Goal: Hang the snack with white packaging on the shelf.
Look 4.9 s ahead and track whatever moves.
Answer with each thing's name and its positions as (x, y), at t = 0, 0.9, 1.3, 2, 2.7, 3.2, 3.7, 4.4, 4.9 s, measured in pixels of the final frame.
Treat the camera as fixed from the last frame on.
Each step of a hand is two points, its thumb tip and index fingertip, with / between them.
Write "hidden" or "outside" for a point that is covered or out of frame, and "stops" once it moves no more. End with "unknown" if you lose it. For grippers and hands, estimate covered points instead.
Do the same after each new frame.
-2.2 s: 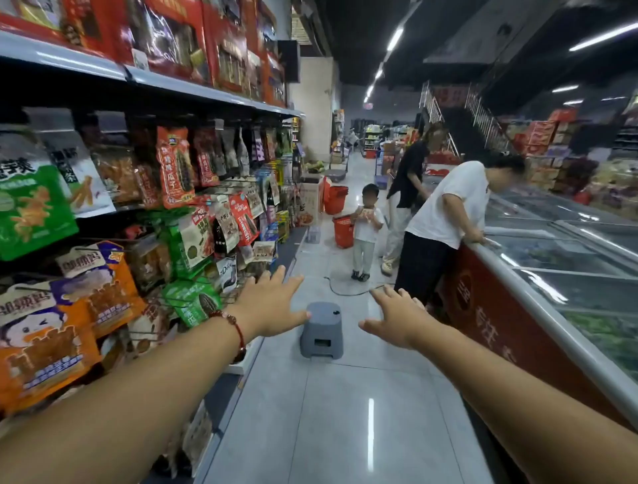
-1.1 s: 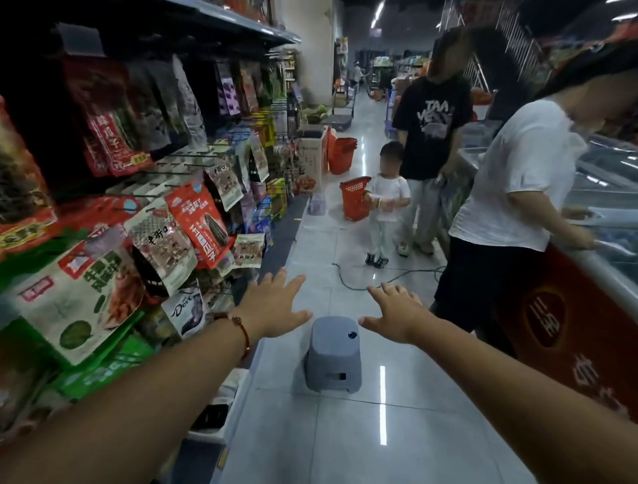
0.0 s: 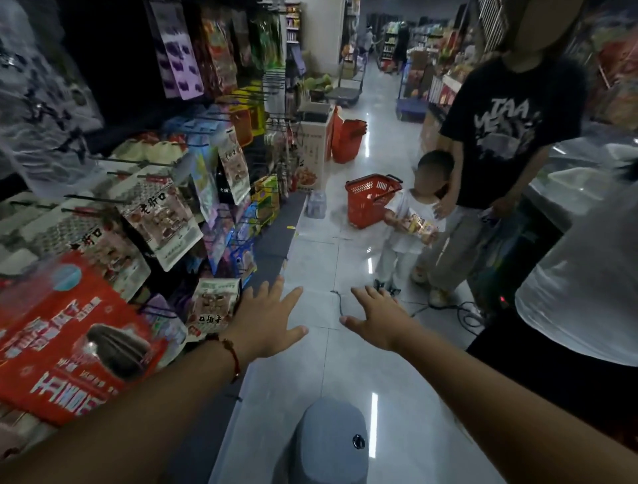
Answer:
white five-spice sunflower seed bag: (212, 307) (212, 307) (212, 307) (212, 307) (212, 307) (220, 307) (248, 313) (237, 308) (217, 316)
left hand: (308, 324)/(300, 281) (309, 261)/(294, 241) (271, 239)/(258, 223) (235, 297)/(209, 308) (226, 347)/(204, 339) (230, 328)/(218, 324) (255, 320)/(242, 321) (258, 315)/(245, 314) (221, 324)/(204, 320)
right hand: (340, 315)/(354, 283) (325, 257)/(324, 241) (278, 237)/(279, 224) (237, 264)/(218, 262) (196, 314)/(179, 302) (224, 297)/(230, 293) (259, 301)/(262, 303) (261, 311)/(253, 310) (255, 307)/(243, 305)

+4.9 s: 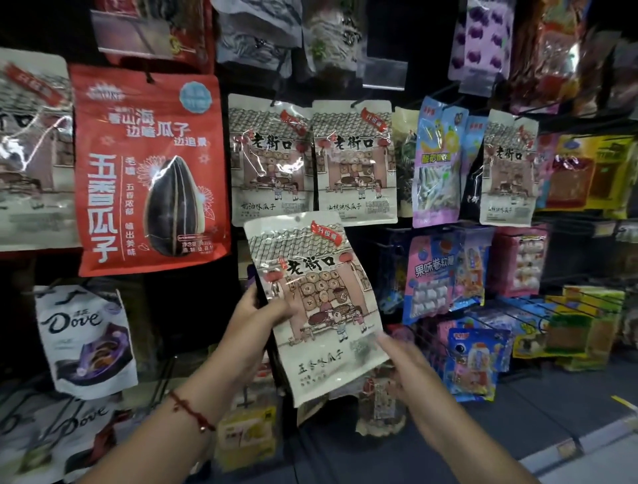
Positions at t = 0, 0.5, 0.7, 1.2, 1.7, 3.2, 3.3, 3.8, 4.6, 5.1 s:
white five-spice sunflower seed bag: (315, 304) (333, 272) (338, 253) (384, 238) (365, 204) (389, 176) (383, 171) (379, 156) (381, 172) (387, 168)
left hand: (300, 307)/(290, 283) (314, 260)/(275, 225) (335, 283)/(306, 243) (377, 266)/(346, 220) (362, 230)/(328, 189) (381, 204)/(356, 173) (381, 198)/(353, 172) (375, 184)/(353, 160) (361, 135)/(340, 87) (363, 96)/(352, 92)
right hand: (372, 332)/(371, 338) (363, 277)/(362, 278) (365, 257)/(369, 257) (408, 248)/(404, 249) (387, 203)/(401, 200) (406, 174)/(425, 170) (404, 171)/(426, 161) (398, 156)/(411, 150) (399, 177)/(406, 170) (407, 169)/(426, 156)

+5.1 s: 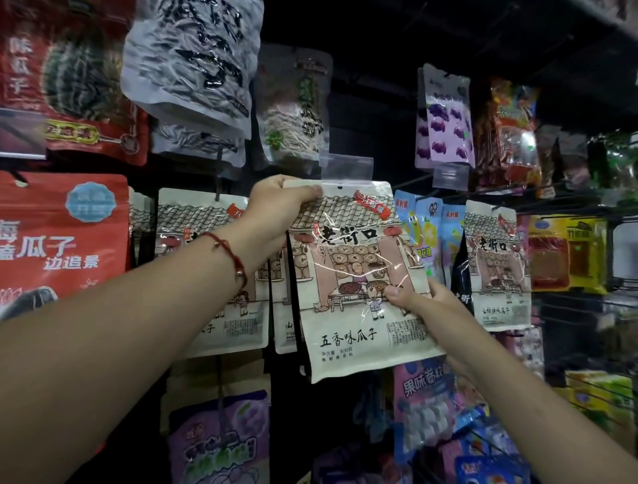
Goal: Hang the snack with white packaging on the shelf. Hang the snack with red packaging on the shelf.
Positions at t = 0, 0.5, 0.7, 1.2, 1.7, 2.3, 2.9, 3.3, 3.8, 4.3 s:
white five-spice sunflower seed bag: (359, 279) (347, 267) (344, 268) (339, 280) (335, 279) (317, 286) stops
red sunflower seed bag: (58, 264) (58, 264) (58, 264) (58, 264) (58, 264) (58, 264) (58, 264) outside outside outside
left hand: (324, 192)/(311, 189) (318, 183)/(309, 179) (316, 184)/(306, 180) (311, 196)/(300, 194) (307, 230)/(272, 188) (236, 383)/(232, 282) outside outside outside outside
right hand: (385, 284)/(406, 259) (371, 180)/(368, 194) (359, 175)/(359, 185) (352, 200)/(357, 203) (350, 240)/(369, 212) (292, 340)/(301, 297) (50, 310)/(89, 294) outside/(15, 291) outside/(31, 275) outside/(5, 340)

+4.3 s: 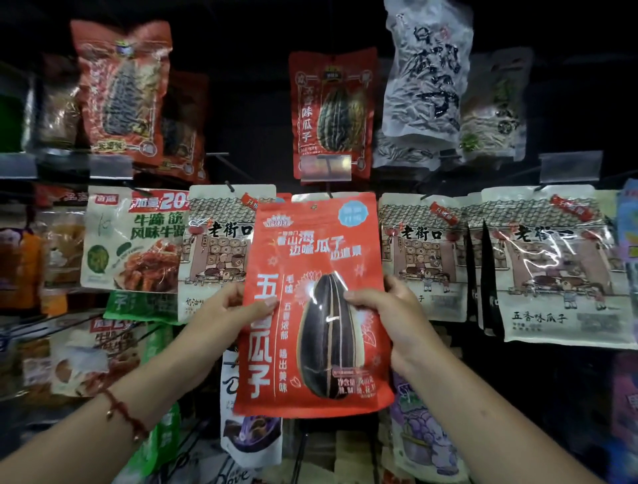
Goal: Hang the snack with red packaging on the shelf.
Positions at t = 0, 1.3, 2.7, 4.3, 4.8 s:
red sunflower seed bag: (314, 305) (266, 377) (184, 309) (229, 260) (229, 264)
white cream-flavor sunflower seed bag: (222, 251) (222, 251) (222, 251) hidden (377, 319)
left hand: (280, 305)/(267, 301) (225, 347)/(223, 341) (181, 206)/(180, 212) (229, 175)/(225, 178) unknown
right hand: (339, 301)/(352, 279) (287, 289)/(293, 289) (230, 202)/(246, 201) unknown

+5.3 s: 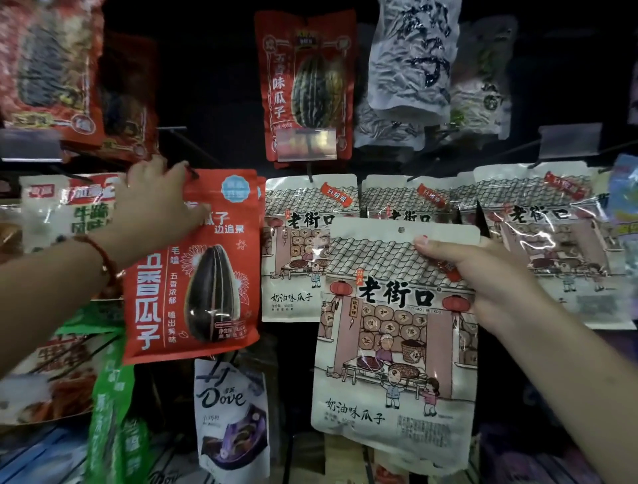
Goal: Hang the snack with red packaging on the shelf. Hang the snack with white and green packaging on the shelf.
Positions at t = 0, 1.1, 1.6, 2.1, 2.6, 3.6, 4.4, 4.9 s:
red sunflower seed bag: (194, 266) (225, 251) stops
white cream-flavor sunflower seed bag: (399, 342) (580, 291) (577, 240) (571, 245) (565, 249) (506, 248) hidden hidden
white and green beef tendon snack pouch: (65, 220) (65, 220) (65, 220) (65, 220) (65, 220) (65, 220) (65, 220) (50, 243)
left hand: (209, 207)/(180, 168) (548, 247)/(483, 235) (559, 207)/(518, 214) (526, 189)/(497, 214) (514, 203)/(470, 200) (146, 416)/(142, 323) (13, 326)/(13, 282) (39, 254)/(22, 261)
right hand: (409, 242)/(414, 239) (548, 189)/(558, 201) (558, 168)/(558, 170) (546, 167)/(558, 178) (549, 165)/(583, 165) (221, 390)/(238, 319) (41, 299)/(103, 288) (89, 287)/(158, 239)

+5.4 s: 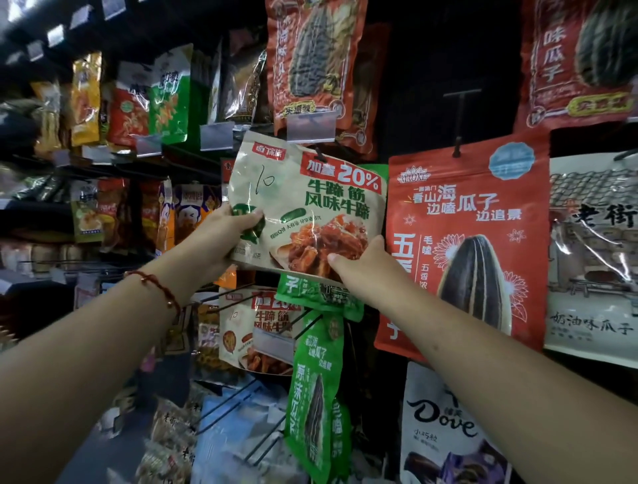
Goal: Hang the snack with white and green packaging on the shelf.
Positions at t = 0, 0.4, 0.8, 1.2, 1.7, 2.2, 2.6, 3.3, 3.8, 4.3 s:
white and green beef tendon snack pouch: (305, 208) (288, 236) (301, 401) outside (238, 483) outside outside outside outside (279, 467)
left hand: (264, 215)/(262, 211) (230, 236)/(233, 235) (282, 431)/(274, 411) outside outside outside outside/(228, 430) (239, 427)/(235, 441) (251, 419)/(255, 433) (268, 393)/(268, 402)
right hand: (333, 251)/(382, 229) (339, 245)/(345, 251) (339, 414)/(345, 391) outside outside outside/(318, 461) outside/(306, 474) outside (323, 441)/(318, 442) (322, 396)/(327, 388)

